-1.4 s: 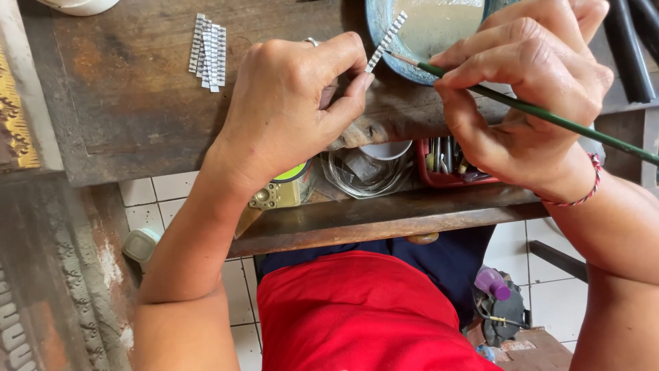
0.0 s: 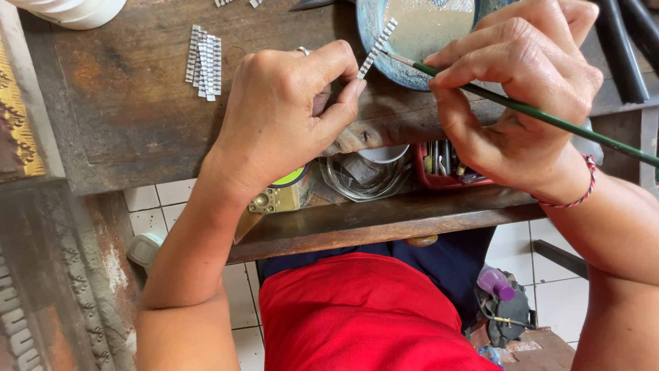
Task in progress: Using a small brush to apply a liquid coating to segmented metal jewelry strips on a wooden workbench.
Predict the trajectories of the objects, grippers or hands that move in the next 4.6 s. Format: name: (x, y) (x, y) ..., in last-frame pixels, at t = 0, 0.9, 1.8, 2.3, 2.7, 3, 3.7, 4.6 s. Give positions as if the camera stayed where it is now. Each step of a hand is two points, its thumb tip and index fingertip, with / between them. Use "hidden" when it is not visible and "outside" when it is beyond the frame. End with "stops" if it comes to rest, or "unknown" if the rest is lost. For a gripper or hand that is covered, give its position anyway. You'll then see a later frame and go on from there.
thin green paintbrush: (520, 106) (517, 112) (513, 113) (513, 111) (512, 112) (523, 102) (552, 64) outside
segmented metal jewelry strip: (377, 48) (377, 48) (376, 48) (376, 48) (376, 48) (373, 42) (366, 49) (365, 41)
left hand: (354, 80)/(343, 87) (354, 80)/(343, 87) (353, 79)/(342, 86) (352, 80)/(343, 87) (353, 79)/(342, 87) (350, 76)/(340, 84) (332, 64)/(328, 78) (331, 57)/(327, 72)
right hand: (448, 65)/(443, 90) (437, 72)/(440, 89) (432, 73)/(437, 90) (430, 73)/(435, 91) (432, 73)/(436, 90) (450, 66)/(465, 75) (477, 46)/(521, 27) outside

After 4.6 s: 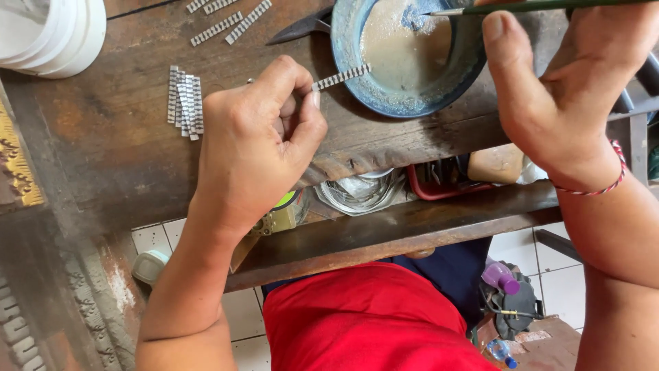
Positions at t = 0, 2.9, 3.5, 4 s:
thin green paintbrush: (566, 3) (507, 19) (520, 56) (517, 52)
segmented metal jewelry strip: (342, 76) (354, 91) stops
right hand: (502, 14)/outside (497, 25)/outside (462, 74)/(520, 48) (468, 66)/(530, 42)

